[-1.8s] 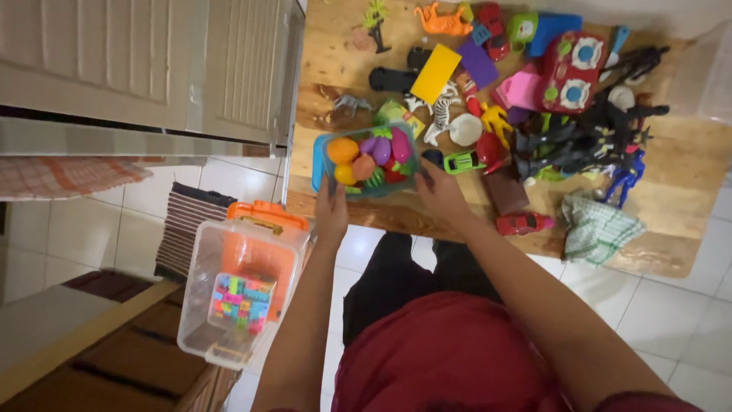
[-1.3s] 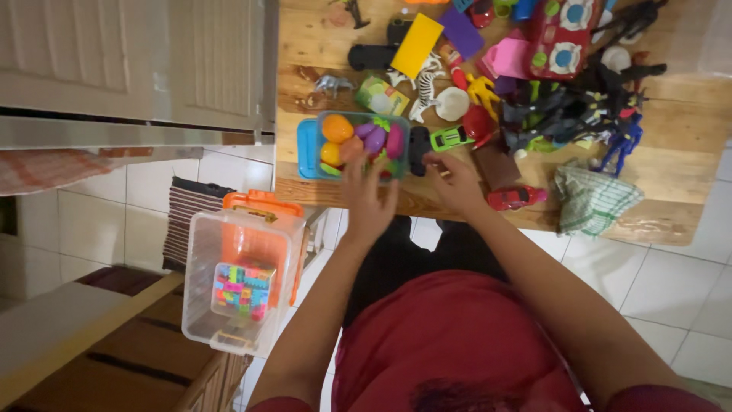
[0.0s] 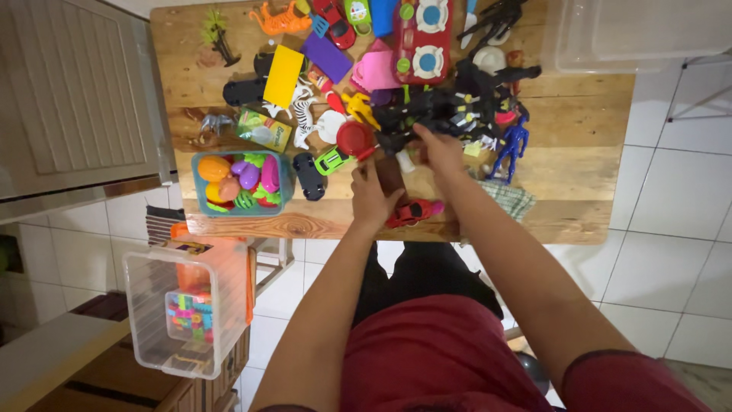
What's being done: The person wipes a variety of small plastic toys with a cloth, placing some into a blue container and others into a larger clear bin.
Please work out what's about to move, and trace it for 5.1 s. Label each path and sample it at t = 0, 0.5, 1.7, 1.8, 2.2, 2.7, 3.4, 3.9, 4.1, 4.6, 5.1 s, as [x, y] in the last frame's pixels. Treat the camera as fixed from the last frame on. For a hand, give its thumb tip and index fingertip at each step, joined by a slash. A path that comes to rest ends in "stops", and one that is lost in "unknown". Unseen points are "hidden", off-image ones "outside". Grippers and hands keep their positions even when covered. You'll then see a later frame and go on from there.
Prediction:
green checked cloth: [509, 201] [509, 201] [509, 201] [509, 201] [484, 200] [474, 200] [408, 213] [417, 180] [405, 199] [415, 195] [410, 218]
small light blue toy: hidden [447, 146] [449, 166] [450, 173] [415, 181] [435, 191] [404, 169] [399, 163] [397, 160] stops
bunch of black action figures: [440, 111] [453, 63] [443, 68] stops
left hand: [402, 193]/[370, 155] [381, 191]/[364, 156] [420, 182]/[415, 144] [429, 173]/[428, 147] [409, 175]/[415, 162] [415, 173]/[431, 165] [387, 152]/[414, 151] [397, 152]/[423, 148] [372, 144]/[410, 142] [394, 154]/[424, 145] [373, 144]/[407, 143]
right hand: [417, 130]/[416, 142] [439, 83]/[438, 95] [458, 167]/[463, 161] [459, 177]/[469, 167] [462, 201]/[478, 175] [500, 195]/[506, 174] [423, 216]/[418, 197] [426, 195]/[414, 171] [413, 217]/[407, 199] [417, 184]/[415, 170] [404, 197]/[403, 185]

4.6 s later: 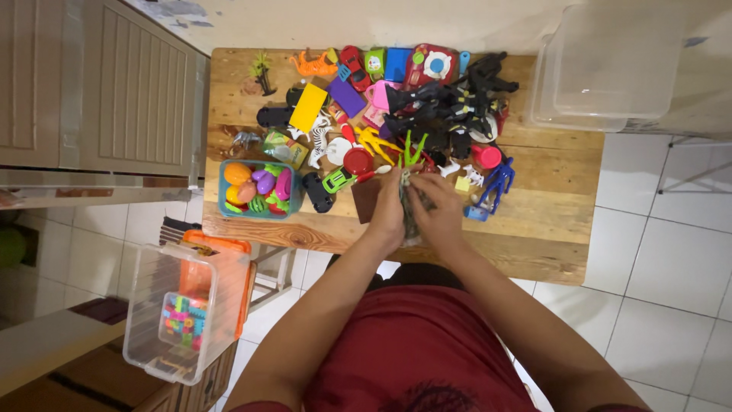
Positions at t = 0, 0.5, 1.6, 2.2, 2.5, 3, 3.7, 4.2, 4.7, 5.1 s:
translucent blue container of toy fruit: [258, 189] [258, 189] [258, 189] [258, 189] [258, 189] [258, 189] [258, 189] [276, 189] [276, 183] [303, 185]
blue plastic lid: hidden hidden hidden hidden hidden hidden [215, 189] [215, 189] [215, 189] [241, 188]
green checked cloth: [409, 206] [402, 224] [413, 201] [422, 192] [427, 168] [413, 182] [438, 207] stops
small light blue toy: [395, 174] [392, 175] [395, 167] hidden hidden hidden [314, 209] [236, 213] [216, 207] [216, 207]
left hand: [395, 167]/[421, 164] [379, 158]/[407, 161] [392, 166]/[401, 151] [403, 174]/[422, 160] [416, 177]/[423, 161] [391, 164]/[414, 164] [329, 200]/[346, 185] [243, 224]/[228, 204] [259, 216]/[240, 190] [242, 204]/[230, 195]
right hand: [410, 192]/[409, 180] [398, 200]/[398, 190] [408, 190]/[413, 182] [421, 187]/[427, 186] [433, 178]/[434, 177] [412, 200]/[415, 188] [354, 210]/[351, 195] [291, 214]/[286, 200] [287, 223]/[269, 204] [315, 210]/[325, 194]

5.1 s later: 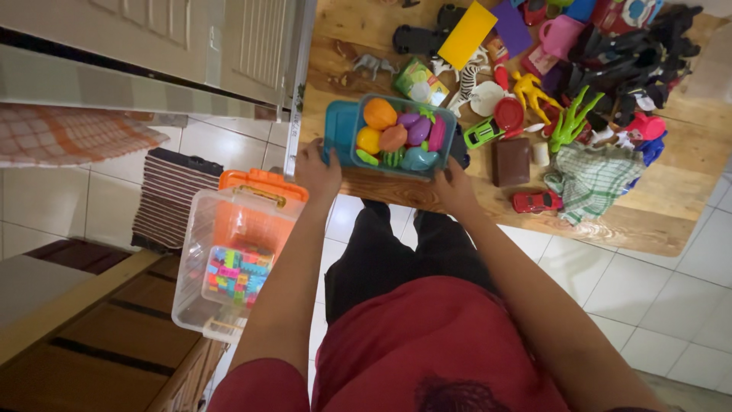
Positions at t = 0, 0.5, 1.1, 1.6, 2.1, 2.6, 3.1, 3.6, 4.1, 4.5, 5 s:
translucent blue container of toy fruit: [403, 136] [406, 145] [416, 165] [373, 158] hidden hidden hidden [405, 169] [374, 160] stops
blue plastic lid: [340, 132] [343, 139] [307, 161] [369, 145] [370, 149] [375, 155] [380, 158] [348, 154] [307, 186] [357, 167] [372, 154]
brown egg-shaped toy food: [392, 138] [392, 138] [392, 138] hidden hidden hidden hidden hidden [363, 160] [450, 121] [452, 93]
left hand: [331, 150]/[317, 137] [341, 167]/[312, 151] [270, 176]/[274, 177] [400, 183]/[400, 175] [381, 172]/[371, 147] [384, 181]/[349, 135] [388, 182]/[351, 135] [299, 166]/[289, 153] [270, 195]/[269, 192] [328, 166]/[302, 155] [366, 160]/[330, 128]
right hand: [436, 169]/[443, 152] [446, 176]/[447, 171] [460, 185]/[461, 170] [423, 173]/[423, 158] [400, 170]/[416, 123] [391, 174]/[401, 132] [392, 174]/[404, 133] [419, 174]/[425, 132] [364, 185]/[365, 146] [439, 138]/[462, 107] [381, 176]/[389, 131]

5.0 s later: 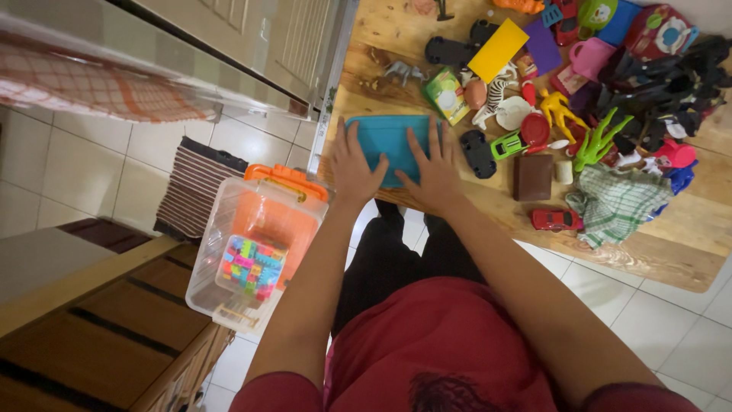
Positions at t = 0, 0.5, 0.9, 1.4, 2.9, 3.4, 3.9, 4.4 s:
translucent blue container of toy fruit: [390, 152] [388, 148] [386, 145] [405, 136] [405, 136] [405, 136] hidden hidden
blue plastic lid: [391, 150] [392, 152] [352, 184] [353, 211] [391, 193] [396, 173] [418, 140] [410, 138]
orange toy fruit: [362, 139] [362, 139] [362, 139] [361, 140] [491, 123] stops
brown egg-shaped toy food: [476, 94] [476, 94] [476, 94] [476, 94] [383, 133] [384, 125] hidden hidden
left hand: [384, 157]/[353, 123] [387, 159]/[354, 125] [297, 166]/[302, 165] [306, 189]/[313, 191] [338, 168]/[347, 168] [336, 150]/[341, 150] [392, 139]/[374, 113] [401, 151]/[369, 119]
right hand: [397, 173]/[409, 129] [397, 175]/[408, 130] [423, 151]/[415, 130] [358, 156]/[370, 127] [392, 136]/[380, 128] [444, 125]/[443, 110] [447, 136]/[466, 106] [416, 154]/[436, 112]

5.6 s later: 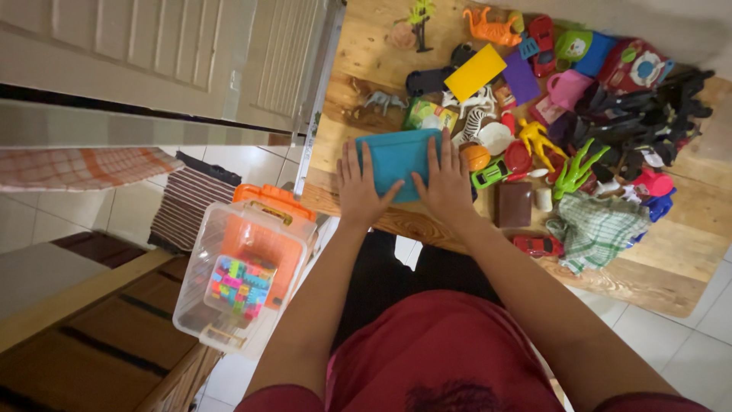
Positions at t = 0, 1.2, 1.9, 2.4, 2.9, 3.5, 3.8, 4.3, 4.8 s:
translucent blue container of toy fruit: hidden hidden hidden hidden hidden [422, 199] [446, 207] hidden hidden
blue plastic lid: [399, 165] [407, 157] [410, 177] [410, 206] [409, 217] [431, 270] [464, 295] [555, 264] [542, 337]
left hand: [400, 181]/[363, 142] [410, 191]/[380, 134] [410, 200]/[381, 148] [398, 208]/[376, 194] [374, 198]/[365, 180] [407, 217]/[388, 181] [436, 213]/[404, 184] [439, 208]/[447, 180] [454, 258]/[450, 245]
right hand: [414, 175]/[435, 138] [409, 177]/[412, 142] [406, 183]/[407, 153] [423, 208]/[429, 200] [423, 214]/[444, 185] [457, 194]/[443, 177] [478, 199]/[474, 169] [562, 249]/[545, 197] [558, 252]/[534, 225]

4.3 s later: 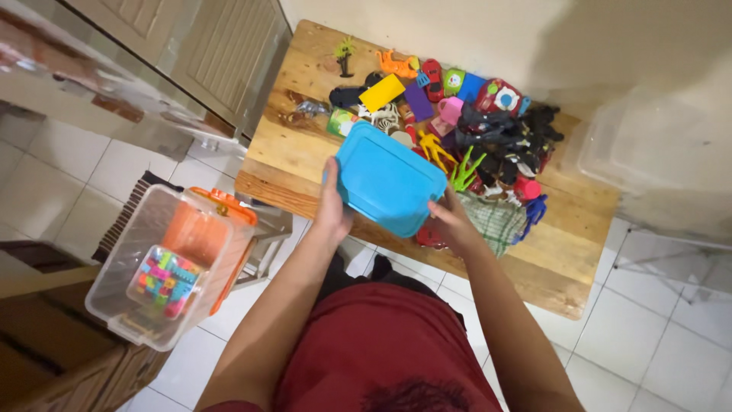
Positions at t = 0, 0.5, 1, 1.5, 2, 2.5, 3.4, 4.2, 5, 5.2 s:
blue plastic lid: [389, 179] [386, 246] [308, 253] [167, 244] [198, 247] [230, 247] [180, 268] stops
red toy car: [430, 236] [430, 236] [430, 236] [430, 236] [430, 236] [430, 236] [430, 236] [430, 236] [412, 231] [416, 215]
left hand: [329, 159]/[349, 154] [347, 213]/[354, 215] [270, 237]/[296, 235] [179, 269]/[202, 268] [212, 275]/[214, 274] [242, 280]/[224, 288] [284, 279]/[279, 273] [375, 240]/[375, 231] [377, 211]/[377, 203] [373, 208]/[375, 203]
right hand: [428, 205]/[427, 176] [430, 214]/[420, 199] [383, 218]/[362, 224] [228, 249]/[254, 223] [234, 264]/[242, 244] [261, 272]/[268, 255] [291, 262]/[289, 260] [405, 251]/[402, 245] [407, 230]/[418, 225] [409, 220]/[419, 211]

